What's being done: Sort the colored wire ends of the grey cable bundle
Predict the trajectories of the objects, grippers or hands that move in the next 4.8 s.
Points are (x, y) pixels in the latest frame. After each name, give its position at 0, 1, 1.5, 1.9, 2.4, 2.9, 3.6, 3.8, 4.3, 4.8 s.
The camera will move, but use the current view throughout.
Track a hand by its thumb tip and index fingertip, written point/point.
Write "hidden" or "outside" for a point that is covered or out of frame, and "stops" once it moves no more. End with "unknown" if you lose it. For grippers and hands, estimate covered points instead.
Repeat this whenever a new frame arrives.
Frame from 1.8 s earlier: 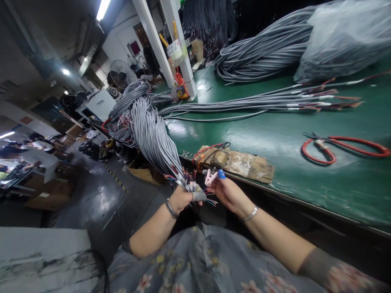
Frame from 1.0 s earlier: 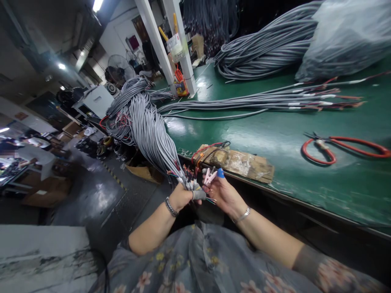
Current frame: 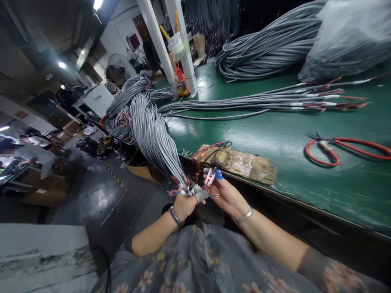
left hand: (209, 190)/(204, 201) (207, 189)/(204, 199) (208, 187)/(203, 198) (208, 190)/(202, 199) (206, 193)/(203, 200) (201, 192)/(200, 202) (204, 190)/(203, 199) (206, 188)/(203, 200) (201, 192)/(200, 201) (206, 186)/(203, 199)

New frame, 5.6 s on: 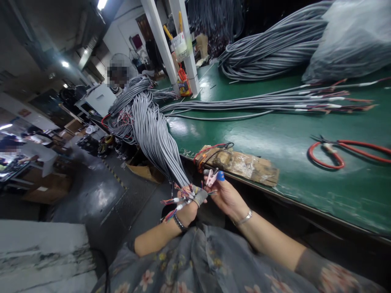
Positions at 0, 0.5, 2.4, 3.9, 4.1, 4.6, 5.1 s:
right hand: (216, 172)/(206, 174) (217, 186)/(206, 190) (197, 195)/(200, 197) (202, 191)/(202, 195) (198, 194)/(200, 195) (197, 202)/(203, 206) (196, 195)/(199, 197)

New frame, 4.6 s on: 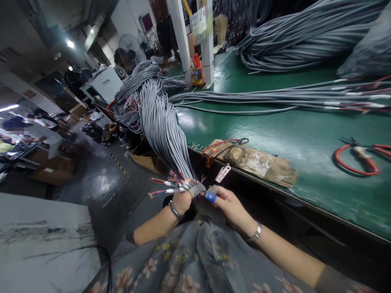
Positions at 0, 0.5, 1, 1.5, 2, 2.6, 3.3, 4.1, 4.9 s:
left hand: (201, 184)/(199, 189) (208, 192)/(200, 196) (201, 187)/(200, 192) (205, 189)/(202, 197) (206, 195)/(199, 200) (206, 186)/(205, 193) (222, 186)/(214, 194) (213, 189)/(210, 195) (219, 187)/(214, 196)
right hand: (203, 195)/(209, 200) (203, 189)/(206, 190) (202, 188)/(204, 191) (205, 187)/(204, 187) (202, 187)/(202, 189) (225, 172)/(214, 179) (227, 166)/(211, 171) (226, 165)/(216, 168) (228, 163)/(216, 168)

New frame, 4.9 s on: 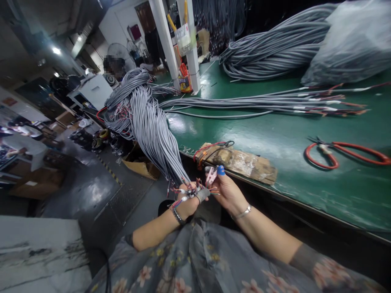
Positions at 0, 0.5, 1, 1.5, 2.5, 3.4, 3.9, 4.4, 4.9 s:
left hand: (211, 189)/(207, 198) (209, 190)/(204, 202) (205, 195)/(198, 204) (208, 198)/(199, 205) (210, 188)/(206, 196) (206, 190)/(203, 200) (208, 185)/(205, 195) (205, 190)/(202, 197) unknown
right hand: (217, 166)/(207, 171) (211, 187)/(204, 189) (205, 195)/(204, 192) (202, 192)/(204, 193) (216, 172)/(211, 181) (220, 169)/(208, 172) (218, 172)/(205, 174) (219, 170)/(209, 173) (216, 170)/(207, 173)

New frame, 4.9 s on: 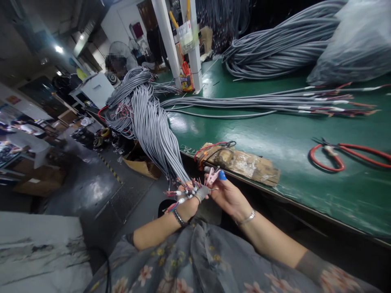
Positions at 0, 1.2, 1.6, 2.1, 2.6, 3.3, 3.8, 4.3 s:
right hand: (217, 171)/(208, 173) (203, 198)/(205, 199) (207, 196)/(208, 195) (203, 193)/(206, 195) (222, 172)/(208, 177) (218, 169)/(208, 172) (221, 169)/(209, 172) (221, 170)/(209, 173)

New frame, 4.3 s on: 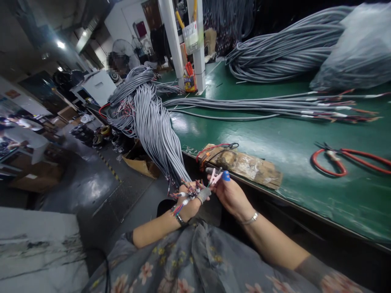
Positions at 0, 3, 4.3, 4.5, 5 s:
grey cable bundle with colored wire ends: (154, 125) (149, 136) (156, 131) stops
left hand: (210, 187)/(208, 196) (195, 208)/(194, 206) (204, 207)/(193, 210) (203, 199)/(197, 207) (206, 196)/(199, 201)
right hand: (224, 171)/(210, 174) (207, 212)/(202, 213) (203, 201)/(207, 201) (204, 197)/(207, 201) (204, 197)/(206, 195)

